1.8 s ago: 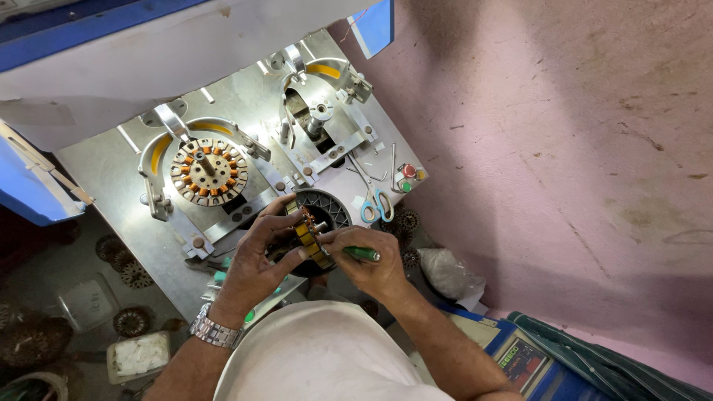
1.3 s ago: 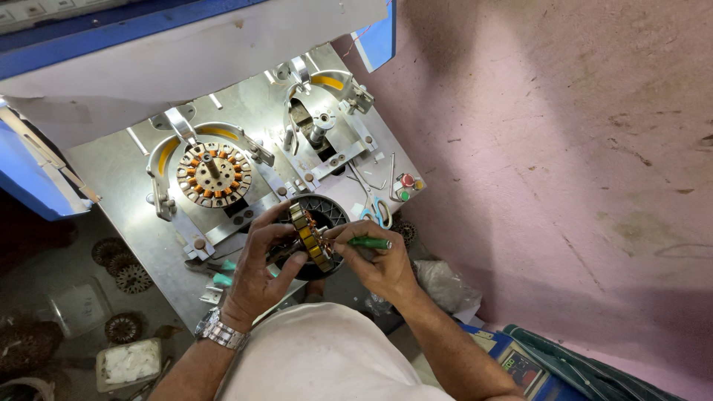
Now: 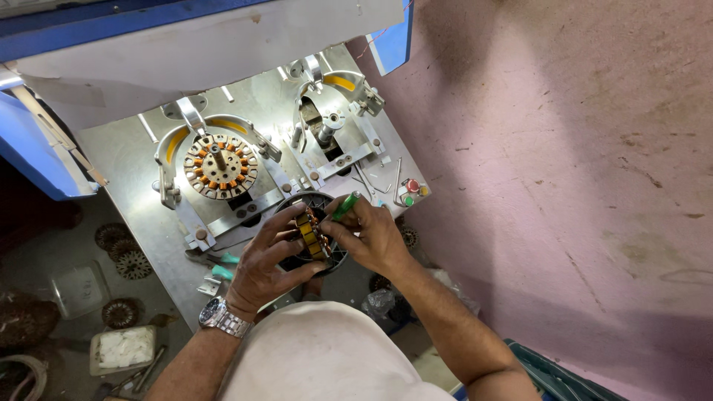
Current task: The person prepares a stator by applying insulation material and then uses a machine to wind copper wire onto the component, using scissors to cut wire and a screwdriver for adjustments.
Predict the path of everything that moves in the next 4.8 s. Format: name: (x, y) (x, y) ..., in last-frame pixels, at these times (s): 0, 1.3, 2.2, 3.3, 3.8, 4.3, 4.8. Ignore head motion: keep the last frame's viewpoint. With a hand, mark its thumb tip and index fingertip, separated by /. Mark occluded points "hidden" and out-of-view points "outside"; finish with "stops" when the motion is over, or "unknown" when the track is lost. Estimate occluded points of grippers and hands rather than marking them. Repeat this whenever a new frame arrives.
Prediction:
copper-wound stator with shaft and yellow rim: (311, 235) (327, 210) (308, 214) stops
blue-handled scissors: (369, 192) (369, 192) (369, 192) (372, 201) (375, 209) (380, 273) (379, 272)
small white insulation paper piece: hidden hidden (360, 239) (329, 244) (343, 232) (375, 216) (374, 210)
left hand: (322, 271)/(300, 247) (280, 249)/(270, 232) (289, 250)/(284, 236) (324, 252)/(323, 235) (338, 241)/(336, 227) (372, 220)/(371, 211) (372, 215)/(370, 206)
right hand: (326, 227)/(334, 211) (348, 231)/(345, 215) (362, 239)/(362, 235) (362, 230)/(372, 218) (375, 224)/(386, 201) (370, 322)/(377, 252) (359, 316)/(371, 249)

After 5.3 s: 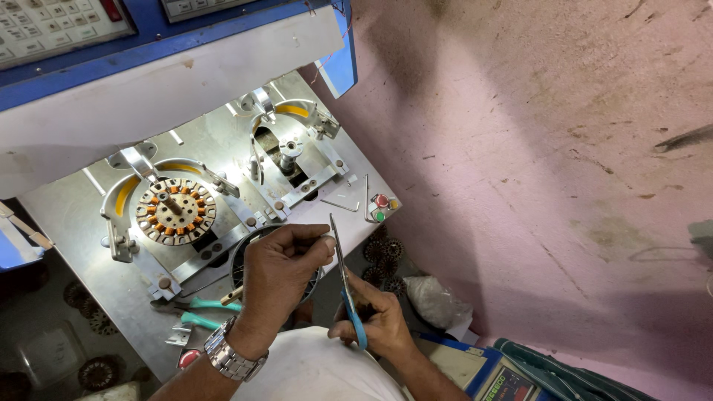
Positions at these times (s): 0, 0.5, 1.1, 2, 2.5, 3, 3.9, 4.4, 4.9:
copper-wound stator with shaft and yellow rim: (255, 238) (255, 238) (255, 238) (255, 238) (255, 238) (255, 238) (255, 238) (255, 238) (250, 289)
blue-handled scissors: (348, 295) (348, 244) (307, 248) stops
small white insulation paper piece: (331, 237) (288, 281) (287, 318) (288, 322) (286, 322) (288, 321) (290, 318) (290, 317) (286, 281)
left hand: (330, 242)/(328, 232) (283, 289)/(282, 265) (279, 324)/(276, 305) (283, 333)/(285, 320) (281, 332)/(282, 320) (283, 331)/(283, 318) (285, 329)/(287, 317) (284, 328)/(284, 317) (260, 300)/(256, 275)
right hand: (332, 332)/(342, 263) (335, 267)/(350, 230) (321, 294)/(314, 281) (295, 330)/(292, 318) (295, 333)/(293, 316) (294, 331)/(295, 316) (297, 329)/(294, 315) (300, 326)/(296, 314) (295, 290)/(289, 277)

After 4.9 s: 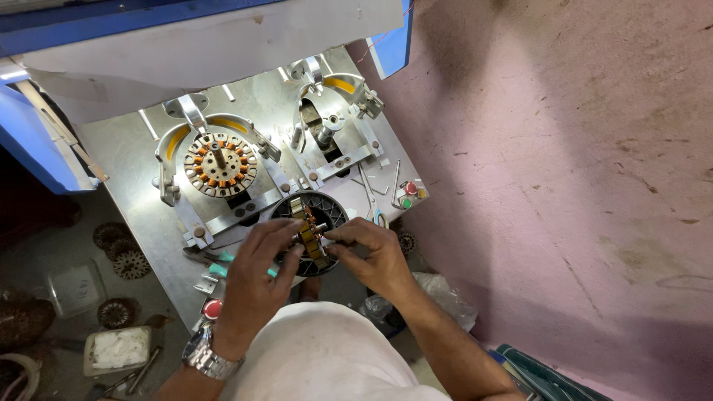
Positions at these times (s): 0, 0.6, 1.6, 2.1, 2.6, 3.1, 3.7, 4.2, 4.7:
green-handled screwdriver: hidden hidden hidden hidden hidden hidden hidden (341, 216) (375, 225)
left hand: (302, 252)/(302, 227) (300, 247)/(302, 213) (298, 245)/(299, 213) (297, 248)/(295, 233) (296, 247)/(294, 238) (296, 245)/(293, 234) (290, 258)/(286, 204) (329, 268)/(299, 185) (317, 269)/(304, 196)
right hand: (332, 250)/(328, 237) (326, 241)/(326, 232) (320, 238)/(314, 227) (317, 239)/(315, 231) (317, 244)/(320, 233) (321, 235)/(325, 222) (347, 240)/(350, 231) (342, 229)/(348, 228) (358, 235)/(364, 217)

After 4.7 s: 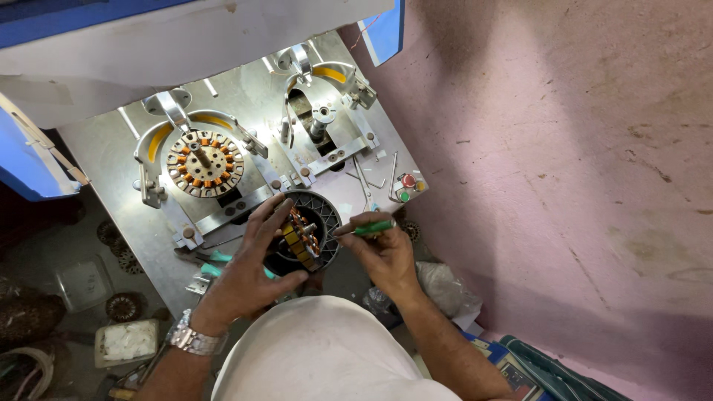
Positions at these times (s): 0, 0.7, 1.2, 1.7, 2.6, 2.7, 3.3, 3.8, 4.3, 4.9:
copper-wound stator with shaft and yellow rim: (297, 239) (294, 247) (295, 248) (296, 245) (285, 240) (285, 243) (288, 248) (287, 248) (294, 239) (311, 225)
green-handled screwdriver: (367, 228) (329, 261) (350, 239) (355, 252) (330, 233) (324, 236) (329, 200) (323, 204) (356, 195) (337, 224)
left hand: (305, 276)/(288, 201) (296, 256)/(294, 211) (294, 256)/(293, 213) (294, 257)/(292, 214) (309, 275)/(287, 241) (310, 275)/(286, 246) (308, 277)/(287, 252) (307, 277)/(285, 248) (307, 272)/(283, 246) (286, 263)/(272, 239)
right hand: (348, 239)/(355, 220) (317, 254)/(324, 245) (330, 242)/(340, 230) (326, 250)/(335, 244) (311, 239)/(319, 223) (310, 240)/(318, 226) (313, 223)/(318, 192) (307, 227)/(317, 204) (336, 211)/(342, 192) (339, 234)/(339, 217)

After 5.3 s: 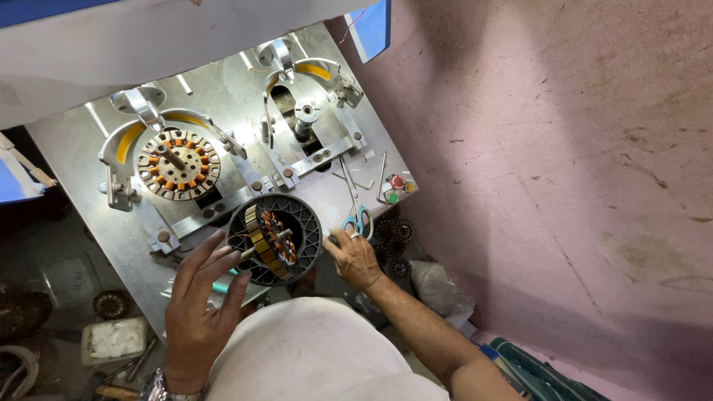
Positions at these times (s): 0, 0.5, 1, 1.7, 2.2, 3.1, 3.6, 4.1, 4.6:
copper-wound stator with shaft and yellow rim: (269, 242) (246, 261) stops
blue-handled scissors: (356, 209) (356, 209) (356, 209) (356, 208) (367, 259) (340, 293) (341, 290) (340, 290) (350, 237)
small white insulation paper piece: hidden (330, 246) (297, 279) (286, 270) (322, 250) (330, 228) (330, 226) (327, 227) (253, 262)
left hand: (248, 276)/(236, 255) (266, 289)/(258, 268) (293, 292)/(296, 264) (283, 278)/(284, 260) (320, 257)/(320, 243) (327, 236)/(326, 225) (328, 235)/(327, 223) (326, 235)/(324, 222) (251, 268)/(252, 241)
right hand: (336, 247)/(326, 237) (335, 250)/(329, 245) (333, 259)/(331, 241) (354, 231)/(364, 215) (350, 294)/(360, 252) (324, 341)/(338, 268) (325, 340)/(339, 267) (322, 333)/(340, 264) (333, 260)/(351, 221)

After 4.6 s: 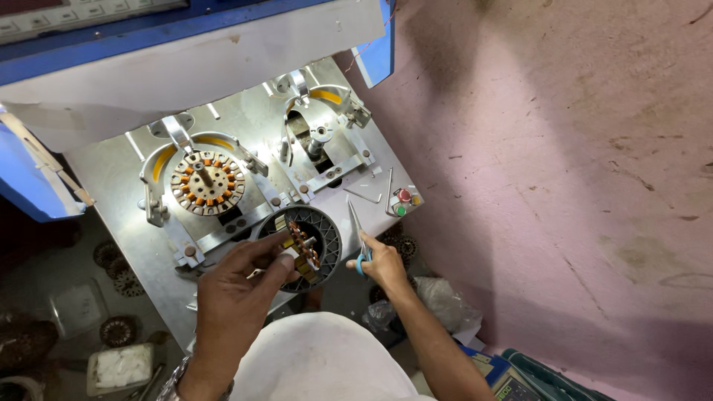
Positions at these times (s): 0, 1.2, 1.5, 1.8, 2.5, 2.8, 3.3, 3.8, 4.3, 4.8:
copper-wound stator with shaft and yellow rim: (297, 246) (297, 246) (297, 246) (297, 246) (297, 246) (297, 246) (297, 246) (297, 246) (283, 265) (288, 268)
blue-handled scissors: (362, 243) (343, 242) stops
small white insulation paper piece: (290, 254) (318, 296) (316, 295) (319, 295) (316, 301) (319, 297) (314, 296) (314, 293) (311, 258) hidden
left hand: (288, 260)/(288, 236) (310, 304)/(313, 293) (311, 305)/(312, 292) (312, 307)/(313, 296) (316, 311)/(314, 301) (313, 307)/(316, 296) (310, 306)/(311, 295) (309, 302)/(309, 293) (281, 271)/(280, 239) (285, 268)/(287, 233)
right hand: (347, 265)/(362, 228) (330, 303)/(329, 293) (328, 305)/(325, 292) (327, 306)/(325, 292) (324, 308)/(316, 289) (325, 304)/(326, 294) (325, 307)/(320, 294) (325, 302)/(321, 294) (323, 265)/(314, 251) (316, 264)/(307, 251)

